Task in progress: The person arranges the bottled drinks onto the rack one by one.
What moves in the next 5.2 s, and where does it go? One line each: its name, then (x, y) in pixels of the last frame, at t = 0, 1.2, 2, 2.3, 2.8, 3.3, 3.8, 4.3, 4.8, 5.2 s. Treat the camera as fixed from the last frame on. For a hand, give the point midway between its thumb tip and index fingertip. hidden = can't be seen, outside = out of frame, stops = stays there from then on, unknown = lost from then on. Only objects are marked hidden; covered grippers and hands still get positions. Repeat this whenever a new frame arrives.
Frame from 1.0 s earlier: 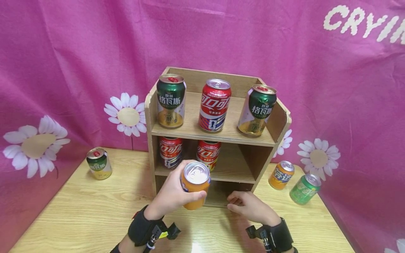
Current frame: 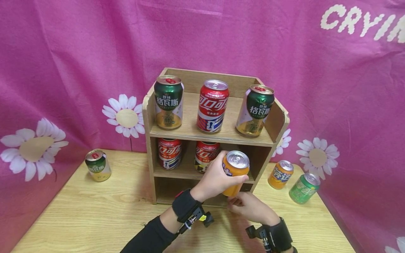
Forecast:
orange Fanta can: (234, 174) (237, 166) (236, 165) (237, 163) (239, 161) stops
left hand: (242, 164) (242, 154) (238, 156) (238, 160) (240, 156) (238, 155) stops

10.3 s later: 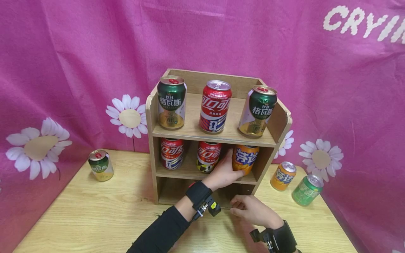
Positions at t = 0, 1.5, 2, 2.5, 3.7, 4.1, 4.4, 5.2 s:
left hand: (241, 157) (242, 159) (230, 175) (200, 195) (149, 180) stops
right hand: (231, 204) (230, 206) (231, 205) (235, 205) (278, 177) (283, 169) stops

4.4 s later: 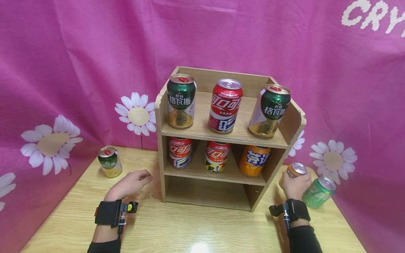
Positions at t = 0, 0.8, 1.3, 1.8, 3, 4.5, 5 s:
orange Fanta can: (292, 177) (292, 177) (287, 182) (285, 187) (264, 221) (207, 200) (202, 197)
right hand: (295, 169) (293, 171) (285, 174) (281, 180) (261, 216) (207, 194) (202, 190)

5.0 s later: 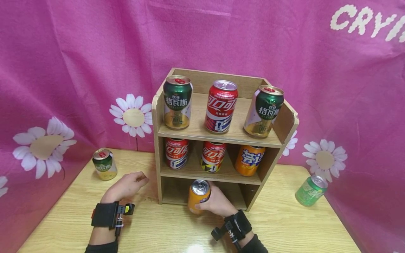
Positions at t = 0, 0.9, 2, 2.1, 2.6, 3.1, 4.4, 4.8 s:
orange Fanta can: (199, 197) (194, 193) (188, 191) (188, 190) (185, 190) stops
right hand: (199, 191) (193, 190) (188, 189) (188, 189) (185, 187) (185, 185) stops

